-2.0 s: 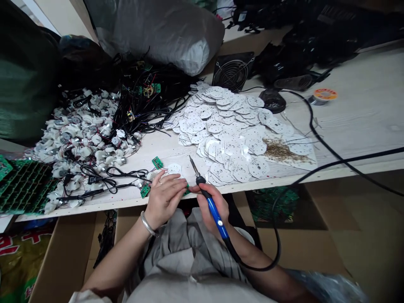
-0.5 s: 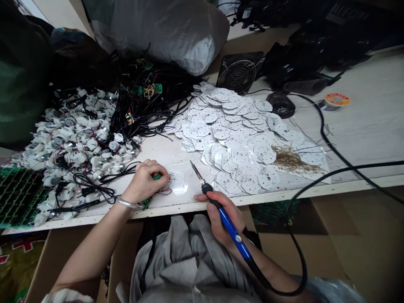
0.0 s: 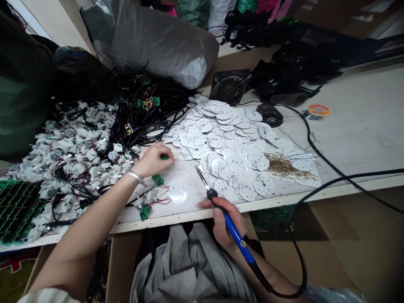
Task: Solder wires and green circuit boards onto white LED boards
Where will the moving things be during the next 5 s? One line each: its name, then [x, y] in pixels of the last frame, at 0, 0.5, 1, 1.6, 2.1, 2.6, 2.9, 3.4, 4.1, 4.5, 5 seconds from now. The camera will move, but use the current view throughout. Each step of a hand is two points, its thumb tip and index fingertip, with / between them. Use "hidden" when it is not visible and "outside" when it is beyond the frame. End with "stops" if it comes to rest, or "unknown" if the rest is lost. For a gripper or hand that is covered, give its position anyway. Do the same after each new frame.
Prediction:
blue soldering iron: [230, 226] [247, 229] [259, 230] [309, 234] [359, 220] [348, 209] [347, 209] [297, 233] [241, 227] [239, 226] [237, 224]
round white LED board: hidden hidden [201, 150] [194, 153] [191, 193] stops
small green circuit board with wires: [165, 157] hidden hidden hidden [179, 191] [174, 170] [175, 171] stops
left hand: [172, 160]/[172, 164] [196, 141]/[193, 143] [198, 153]/[199, 156] [195, 146]/[197, 147] [184, 211]/[191, 209] [175, 186]/[180, 188] [180, 185]/[183, 186] [182, 188]/[182, 192] stops
right hand: [216, 211]/[215, 202] [231, 211]/[232, 200] [242, 211]/[244, 201] [289, 207]/[282, 198] [338, 190]/[327, 187] [328, 181]/[316, 179] [327, 181]/[317, 178] [276, 205]/[267, 198] [219, 208]/[213, 207] [216, 206]/[210, 206] [214, 204]/[208, 204]

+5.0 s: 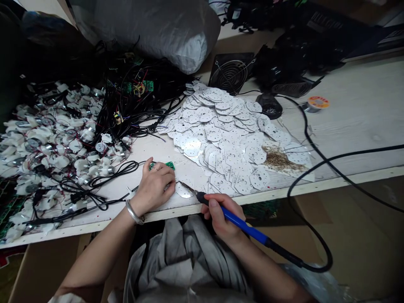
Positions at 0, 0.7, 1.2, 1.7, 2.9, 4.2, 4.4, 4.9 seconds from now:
blue soldering iron: [232, 218] [213, 215] [197, 215] [196, 213] [196, 211] [192, 204] [207, 212] [223, 228]
round white LED board: [184, 189] [184, 186] [174, 188] [175, 189] [176, 191] [174, 190] [175, 190] [179, 195]
small green circuit board with wires: [170, 166] [169, 167] [163, 175] [165, 175] [168, 179] [168, 174] stops
left hand: [174, 181]/[175, 186] [173, 183]/[173, 186] [166, 189]/[167, 189] [167, 193]/[172, 190] [167, 199]/[171, 199] [167, 187]/[169, 189] stops
right hand: [209, 198]/[203, 198] [196, 199]/[195, 191] [182, 199]/[179, 191] [182, 199]/[180, 191] [183, 197]/[181, 190] [180, 190]/[178, 180] [192, 197]/[189, 184] [201, 206]/[191, 206]

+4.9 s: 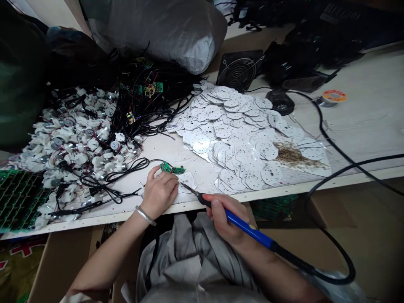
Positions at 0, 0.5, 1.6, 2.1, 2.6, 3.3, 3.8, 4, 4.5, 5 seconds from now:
blue soldering iron: [235, 220] [229, 216] [223, 208] [223, 207] [225, 205] stops
small green circuit board with wires: [179, 170] [179, 170] [178, 170] [180, 170] [186, 168] stops
left hand: [177, 183]/[179, 186] [177, 183]/[179, 185] [177, 183]/[179, 185] [176, 183]/[178, 185] [132, 155]/[133, 155] [132, 154]/[134, 151] [145, 152]/[144, 150] [150, 157]/[150, 156] [160, 154]/[163, 157] [155, 156]/[155, 160]
right hand: [212, 198]/[202, 199] [208, 195]/[198, 196] [208, 191]/[209, 181] [206, 189]/[205, 181] [209, 190]/[212, 182] stops

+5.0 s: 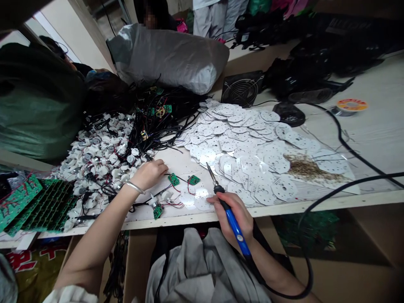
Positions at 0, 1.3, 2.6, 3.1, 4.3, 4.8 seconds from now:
blue soldering iron: [232, 221] hidden hidden [263, 239] [268, 234] [247, 228]
left hand: [165, 169]/[165, 172] [195, 194]/[196, 197] [194, 193]/[196, 198] [194, 195]/[195, 199] stops

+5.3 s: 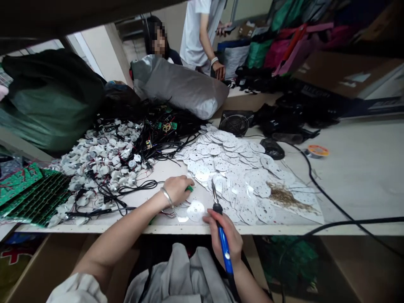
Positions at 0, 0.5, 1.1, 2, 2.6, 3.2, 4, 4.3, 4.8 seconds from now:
blue soldering iron: [223, 239] [238, 243] [237, 230] [203, 188] [207, 202] [196, 214] [204, 217] [205, 214] [197, 216]
round white LED board: [196, 211] [196, 211] [196, 211] [196, 211] [196, 211] [185, 202] [191, 200] [192, 198] [185, 206]
small green circuit board with wires: [189, 188] [175, 207] [187, 184] [187, 184] [187, 184] [187, 184] [172, 188] [172, 191] [172, 195]
black power cord with green board: [115, 195] [115, 195] [115, 195] [115, 195] [103, 201] [95, 207] [103, 206] stops
left hand: [188, 189]/[192, 184] [174, 213]/[176, 202] [200, 175]/[200, 170] [161, 183]/[166, 179] [145, 178]/[147, 178] [136, 196]/[137, 194] [164, 195]/[170, 186] [183, 210]/[185, 197] [153, 160]/[152, 159]
right hand: [211, 219]/[209, 212] [222, 221]/[223, 215] [226, 212]/[226, 206] [199, 182]/[194, 177] [196, 194]/[197, 186] [190, 210]/[184, 201] [194, 208]/[192, 200] [195, 206]/[191, 197] [192, 212]/[184, 203]

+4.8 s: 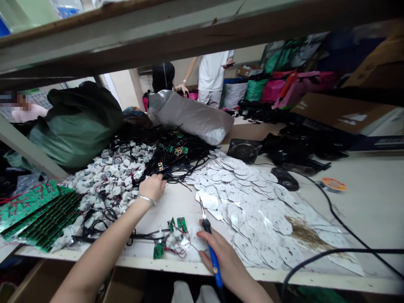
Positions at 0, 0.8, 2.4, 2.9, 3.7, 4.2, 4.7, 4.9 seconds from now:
blue soldering iron: [213, 255] [215, 256] hidden hidden [229, 260] [227, 263] [230, 265] [228, 268]
bundle of black cords with circuit boards: [170, 156] [170, 156] hidden [164, 144] [154, 163] stops
left hand: [166, 184]/[164, 183] [135, 177]/[136, 175] unknown

